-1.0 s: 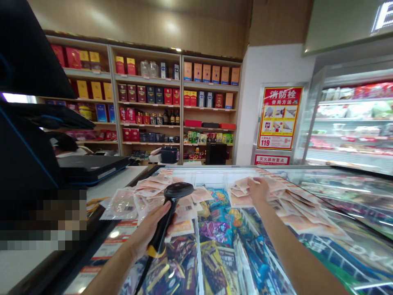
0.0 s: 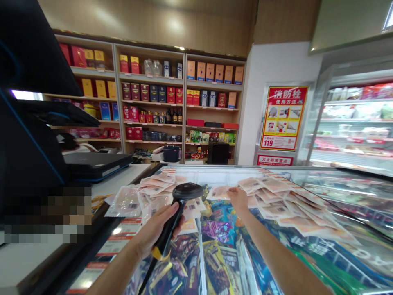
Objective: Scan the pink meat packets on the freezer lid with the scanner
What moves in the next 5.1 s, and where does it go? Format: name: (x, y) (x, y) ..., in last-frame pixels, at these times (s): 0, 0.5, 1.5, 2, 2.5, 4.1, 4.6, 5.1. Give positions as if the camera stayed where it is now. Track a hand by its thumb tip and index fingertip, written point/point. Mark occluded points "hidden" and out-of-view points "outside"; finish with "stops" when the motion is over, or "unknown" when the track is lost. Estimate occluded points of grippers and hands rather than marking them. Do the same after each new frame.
black and yellow barcode scanner: (177, 211) (177, 211) (177, 212) (177, 213) (179, 214) (174, 210) (167, 209) (148, 199)
pink meat packet: (219, 193) (223, 185) (228, 186) (229, 184) (225, 186) (241, 177) (270, 182) (274, 184)
pink meat packet: (193, 207) (193, 207) (193, 207) (193, 207) (193, 207) (193, 207) (193, 207) (180, 208)
left hand: (179, 203)/(185, 209) (179, 203)/(186, 208) (180, 204)/(183, 212) (180, 205)/(184, 213) (182, 207)/(183, 215) (176, 202)/(179, 211) (172, 200)/(173, 210) (153, 190)/(157, 197)
right hand: (229, 191)/(229, 192) (234, 187)/(234, 184) (237, 187)/(238, 184) (238, 185)/(239, 182) (234, 186)/(235, 183) (249, 180)/(251, 177) (279, 182)/(282, 177) (199, 201)/(203, 198)

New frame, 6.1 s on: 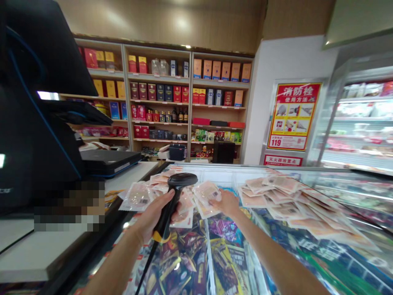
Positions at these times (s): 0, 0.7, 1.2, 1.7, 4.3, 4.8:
black and yellow barcode scanner: (173, 200) (191, 211) (187, 208) (185, 206) (190, 211) (181, 206)
pink meat packet: (207, 197) (234, 188) (246, 184) hidden hidden hidden
pink meat packet: hidden hidden (215, 192) (215, 192) (240, 187) (257, 198)
left hand: (176, 191)/(181, 199) (190, 205)/(192, 217) (190, 201)/(192, 210) (188, 199)/(192, 204) (192, 205)/(193, 214) (184, 198)/(187, 205)
right hand: (212, 201)/(217, 193) (240, 182)/(240, 185) (249, 179)/(248, 183) unknown

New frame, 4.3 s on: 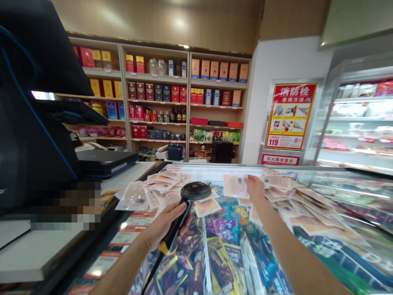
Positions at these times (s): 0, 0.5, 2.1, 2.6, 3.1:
black and yellow barcode scanner: (185, 210) (177, 205) (182, 208) stops
pink meat packet: (236, 186) (253, 196) (261, 198) hidden hidden
pink meat packet: (210, 195) (210, 195) (224, 187) (241, 192) (254, 196)
left hand: (187, 204)/(189, 213) (180, 197)/(183, 204) (185, 203)/(184, 215) (183, 201)/(185, 213) (184, 202)/(188, 209)
right hand: (246, 179)/(245, 177) (265, 183)/(264, 177) (233, 180)/(231, 178) unknown

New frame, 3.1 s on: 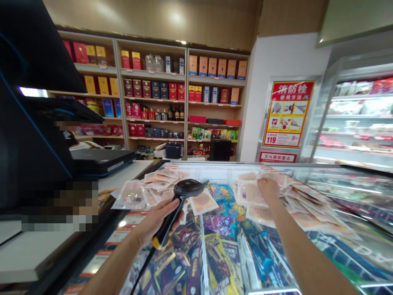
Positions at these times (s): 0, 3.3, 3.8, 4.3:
black and yellow barcode scanner: (177, 206) (180, 208) (182, 210) (171, 202)
pink meat packet: (251, 193) (259, 195) (259, 195) hidden
pink meat packet: (203, 202) hidden (226, 182) (242, 186)
left hand: (180, 201)/(185, 207) (183, 203)/(182, 212) (185, 206)/(186, 213) (174, 195)/(176, 206)

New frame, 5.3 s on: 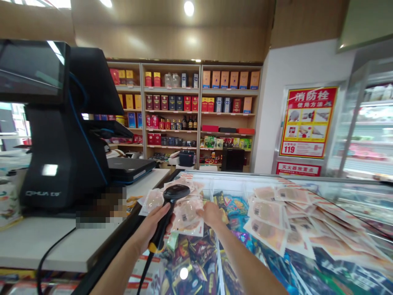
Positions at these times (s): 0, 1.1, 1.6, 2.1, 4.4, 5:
black and yellow barcode scanner: (167, 211) (191, 223) (180, 223) (168, 229) (180, 224) (176, 223)
pink meat packet: (188, 213) (234, 195) (261, 197) hidden (284, 216) hidden
pink meat packet: hidden (196, 225) (196, 225) (196, 225) hidden (279, 208)
left hand: (171, 204)/(173, 214) (194, 218)/(195, 228) (185, 216)/(184, 226) (172, 222)/(174, 230) (183, 217)/(186, 228) (179, 216)/(182, 227)
right hand: (200, 210)/(204, 211) (242, 197)/(240, 199) (266, 197)/(267, 201) unknown

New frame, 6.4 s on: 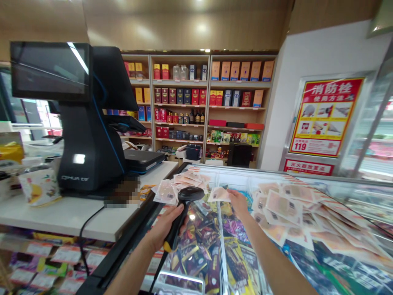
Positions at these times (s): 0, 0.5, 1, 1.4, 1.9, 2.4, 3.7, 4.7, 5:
black and yellow barcode scanner: (182, 211) (191, 212) (193, 212) (196, 210) (182, 208) (183, 198) (196, 195) (204, 200) (198, 197)
pink meat packet: (219, 195) (231, 191) (233, 189) (234, 191) (257, 197) (244, 194) (244, 194) hidden hidden
pink meat packet: hidden hidden hidden hidden hidden hidden hidden (232, 190) (244, 189)
left hand: (185, 204)/(187, 213) (191, 206)/(193, 213) (194, 206)/(196, 214) (199, 206)/(200, 214) (185, 201)/(187, 208) (185, 191)/(190, 197) (196, 189)/(202, 195) (204, 195)/(211, 200) (198, 191)/(205, 194)
right hand: (231, 196)/(228, 193) (241, 194)/(242, 190) (245, 192)/(246, 188) (245, 192)/(244, 188) (253, 194)/(251, 191) (222, 191)/(220, 194) unknown

